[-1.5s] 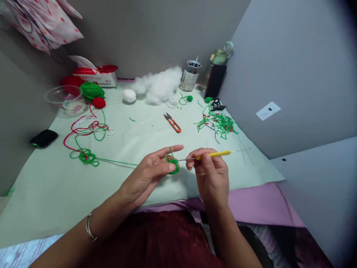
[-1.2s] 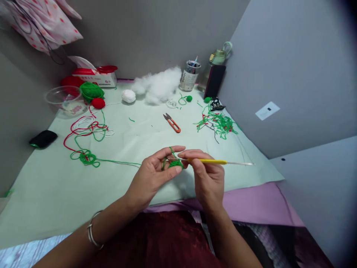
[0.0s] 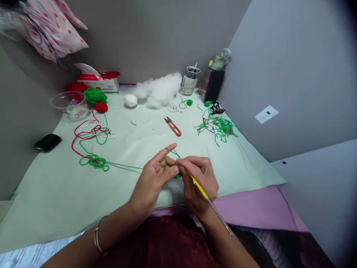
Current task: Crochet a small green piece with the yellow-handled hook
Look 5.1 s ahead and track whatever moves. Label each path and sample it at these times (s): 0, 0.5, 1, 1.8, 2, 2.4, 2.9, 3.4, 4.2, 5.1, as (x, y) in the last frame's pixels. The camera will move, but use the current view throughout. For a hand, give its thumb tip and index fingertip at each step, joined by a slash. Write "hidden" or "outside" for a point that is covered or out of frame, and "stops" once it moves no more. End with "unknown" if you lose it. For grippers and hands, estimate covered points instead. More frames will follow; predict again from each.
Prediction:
yellow-handled crochet hook: (201, 191) (215, 162) (212, 159) (218, 176) (196, 202) (215, 163) (209, 157) (219, 178) (220, 167) (198, 200)
small green crochet piece: (177, 173) (176, 171) (180, 171) (174, 166) (178, 172) (178, 168) (179, 170) (177, 170) (174, 172) (175, 176)
left hand: (183, 163)/(178, 144) (182, 163)/(179, 147) (182, 168)/(184, 152) (183, 167)/(179, 147) (183, 166)/(180, 148) (182, 165)/(183, 148) (184, 169)/(182, 149) (181, 165)/(179, 149) (179, 168)/(176, 147) (181, 165)/(178, 149)
right hand: (185, 164)/(178, 159) (197, 158)/(191, 159) (196, 157)/(190, 158) (190, 170)/(180, 167) (183, 173)/(175, 169) (194, 159)/(187, 159) (196, 157)/(190, 160) (196, 168)/(188, 166) (200, 165)/(191, 168) (183, 173)/(175, 168)

